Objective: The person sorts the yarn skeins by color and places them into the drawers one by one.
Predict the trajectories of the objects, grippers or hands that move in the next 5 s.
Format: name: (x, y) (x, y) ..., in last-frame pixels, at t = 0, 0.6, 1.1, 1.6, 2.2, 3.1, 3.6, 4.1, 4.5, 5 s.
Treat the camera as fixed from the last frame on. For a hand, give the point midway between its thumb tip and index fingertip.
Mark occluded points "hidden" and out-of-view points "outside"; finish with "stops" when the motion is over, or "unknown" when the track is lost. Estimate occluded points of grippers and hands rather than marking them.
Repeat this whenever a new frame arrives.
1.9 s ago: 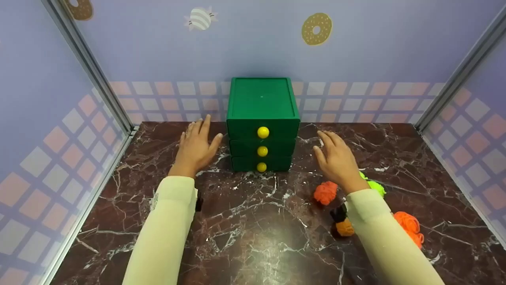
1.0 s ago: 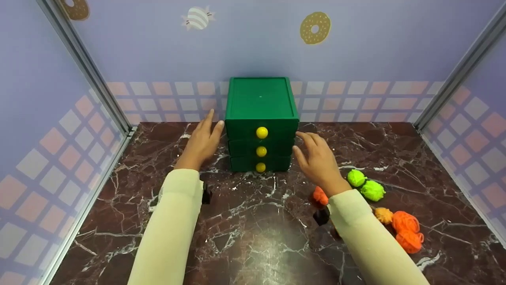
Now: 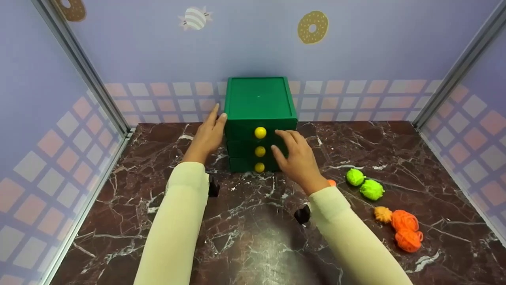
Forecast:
green drawer with yellow knob: (260, 129) (260, 129) (260, 129) (260, 130) (260, 129) (260, 130) (259, 134) (260, 137) (261, 139) (261, 141)
right hand: (271, 135) (262, 132) (255, 130) (253, 130) (253, 130) (253, 133) (253, 139) (253, 144) (254, 147) (254, 152)

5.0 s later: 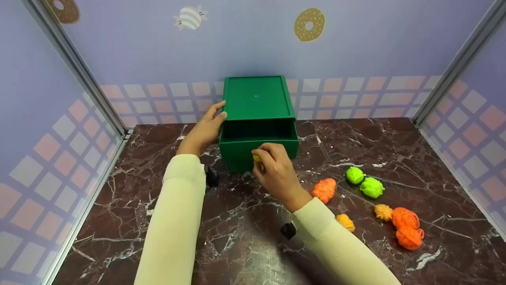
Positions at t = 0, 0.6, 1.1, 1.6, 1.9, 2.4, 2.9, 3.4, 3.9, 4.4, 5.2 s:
right hand: (252, 152) (252, 157) (252, 159) (253, 160) (256, 163) (266, 170) (278, 174) (292, 177) (301, 177) (310, 179) (313, 185)

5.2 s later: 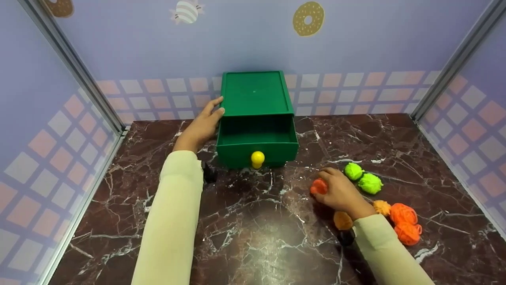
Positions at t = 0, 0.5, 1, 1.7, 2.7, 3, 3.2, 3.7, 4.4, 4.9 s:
small bright orange yarn skein: (320, 188) (321, 188) (320, 189) (323, 180) (322, 156) (320, 151) (320, 148) (315, 138) (301, 127) (292, 125)
right hand: (311, 181) (313, 184) (315, 185) (317, 177) (314, 154) (314, 149) (313, 146) (308, 136) (293, 126) (284, 124)

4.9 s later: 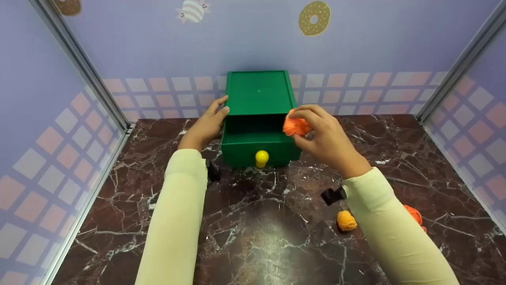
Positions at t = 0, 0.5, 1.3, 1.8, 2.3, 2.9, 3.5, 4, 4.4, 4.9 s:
small bright orange yarn skein: (297, 125) (290, 127) (285, 130) (277, 133) (287, 133) stops
right hand: (289, 124) (280, 125) (274, 127) (280, 128) (294, 133) (308, 146) (319, 158) (325, 167) (327, 175) (331, 186)

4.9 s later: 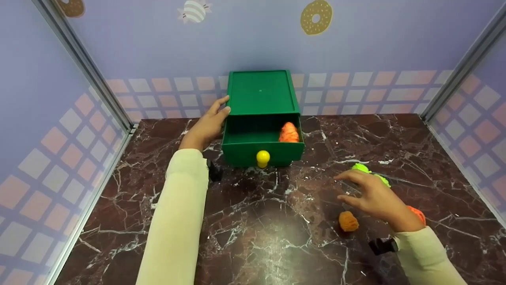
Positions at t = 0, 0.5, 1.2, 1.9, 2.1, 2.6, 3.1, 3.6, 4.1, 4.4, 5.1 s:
golden yellow yarn ball: (348, 222) (348, 222) (348, 221) (347, 220) (347, 218) (345, 206) (346, 203) (347, 209) stops
right hand: (333, 186) (336, 201) (339, 218) (339, 220) (338, 218) (337, 208) (338, 202) (340, 209) (339, 206) (346, 201) (372, 195)

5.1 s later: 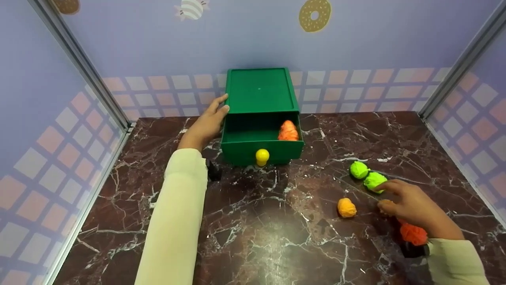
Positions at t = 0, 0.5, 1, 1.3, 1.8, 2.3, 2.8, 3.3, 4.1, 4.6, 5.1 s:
large bright orange yarn skein: (412, 230) (412, 230) (409, 224) (410, 224) (412, 222) (409, 206) (397, 191) (379, 173) (342, 149) (324, 136) (308, 125)
right hand: (371, 193) (384, 199) (394, 207) (397, 210) (400, 207) (397, 191) (385, 175) (369, 159) (337, 136) (319, 124) (304, 114)

